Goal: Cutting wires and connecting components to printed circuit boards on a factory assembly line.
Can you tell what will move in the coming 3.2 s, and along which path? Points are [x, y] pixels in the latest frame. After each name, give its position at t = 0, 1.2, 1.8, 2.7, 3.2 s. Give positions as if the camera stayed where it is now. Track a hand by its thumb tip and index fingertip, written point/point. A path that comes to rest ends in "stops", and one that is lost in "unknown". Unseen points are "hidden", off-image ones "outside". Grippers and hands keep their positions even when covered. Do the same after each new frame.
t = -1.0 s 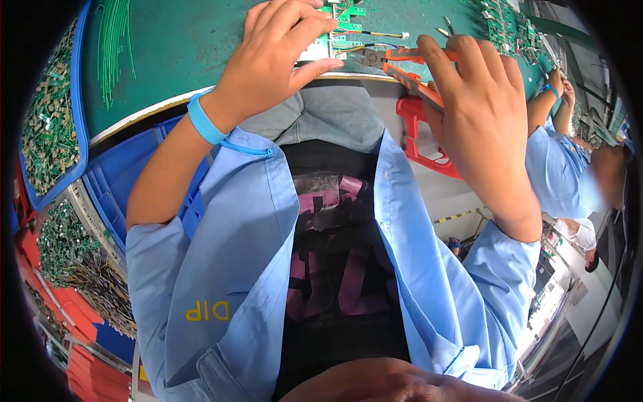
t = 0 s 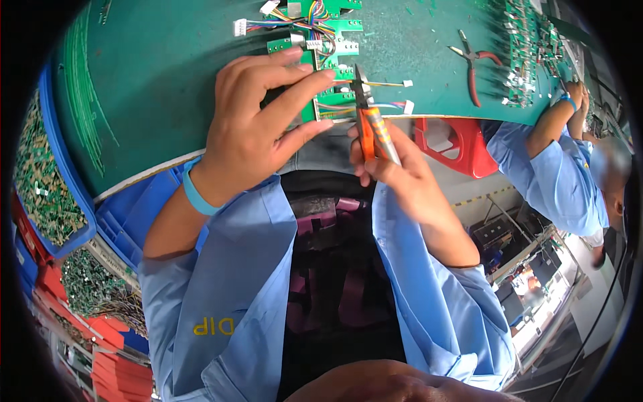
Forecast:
orange-handled pliers: [371, 123] [415, 36] [385, 25] [412, 26] [412, 26]
green circuit board panel with wires: [323, 42] [311, 20] [311, 20] [311, 20] outside
left hand: [318, 122]/[330, 78] [357, 134]/[346, 24] [360, 80]/outside [302, 119]/[318, 105] [270, 25]/outside
right hand: [373, 169]/[351, 134] [406, 93]/[384, 62] [385, 70]/[363, 53] outside outside

